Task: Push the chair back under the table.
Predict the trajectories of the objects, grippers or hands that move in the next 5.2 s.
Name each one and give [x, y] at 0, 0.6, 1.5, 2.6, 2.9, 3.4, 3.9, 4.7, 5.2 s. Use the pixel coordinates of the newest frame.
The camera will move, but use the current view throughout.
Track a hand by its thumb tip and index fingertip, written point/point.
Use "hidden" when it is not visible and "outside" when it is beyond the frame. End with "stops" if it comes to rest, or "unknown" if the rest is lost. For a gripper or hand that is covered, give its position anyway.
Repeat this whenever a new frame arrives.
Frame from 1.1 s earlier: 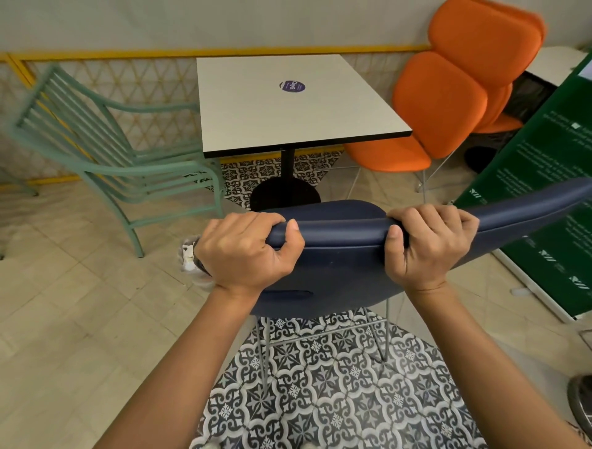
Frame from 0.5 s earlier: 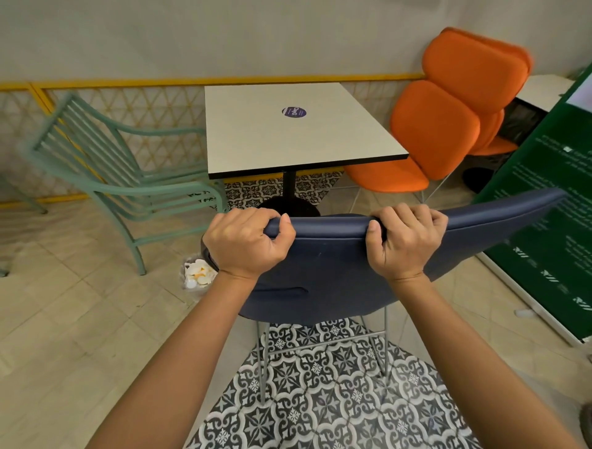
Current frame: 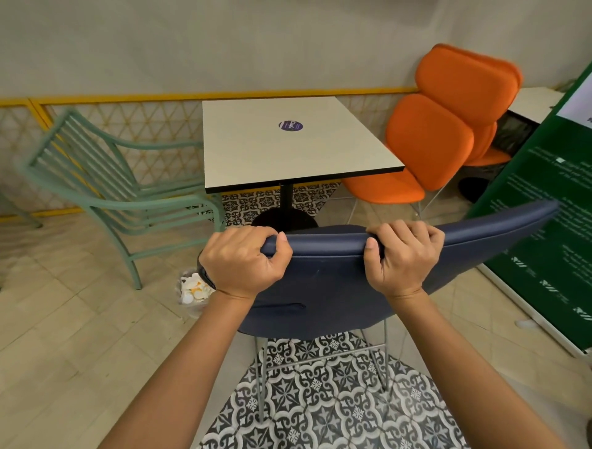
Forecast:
navy blue padded chair: [329, 287] [331, 256] [335, 237] [339, 241] [339, 232] [336, 228] [321, 231] [314, 233] [315, 234]
left hand: [274, 221]/[273, 231] [284, 196]/[282, 207] [287, 181]/[286, 191] [291, 181]/[281, 197] [289, 177]/[282, 190] [284, 176]/[279, 189] [256, 174]/[263, 187] [255, 182]/[262, 196] [253, 186]/[260, 202]
right hand: [377, 227]/[375, 230] [376, 201]/[376, 206] [371, 183]/[371, 189] [385, 179]/[382, 192] [385, 175]/[382, 187] [379, 174]/[378, 186] [320, 175]/[322, 191] [317, 180]/[322, 201] [319, 182]/[323, 203]

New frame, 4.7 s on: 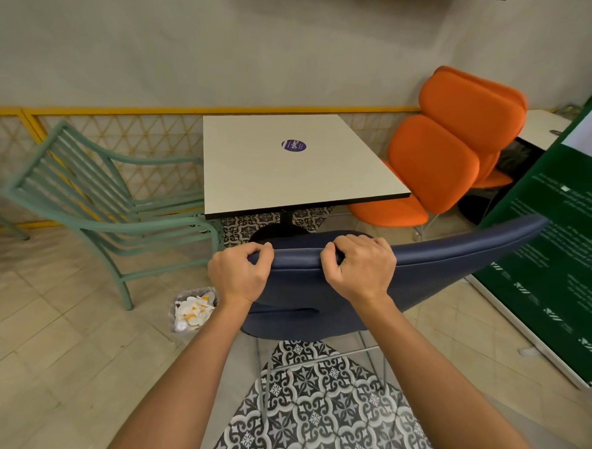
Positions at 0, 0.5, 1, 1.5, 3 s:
navy blue padded chair: [330, 296] [331, 298] [336, 302] [338, 291] [334, 309]
left hand: [266, 240]/[272, 248] [263, 244]/[269, 256] [263, 248]/[267, 269] [259, 239]/[264, 260] [266, 239]/[266, 233]
right hand: [334, 237]/[339, 258] [337, 240]/[340, 262] [347, 243]/[346, 257] [378, 233]/[374, 242] [341, 223]/[340, 226]

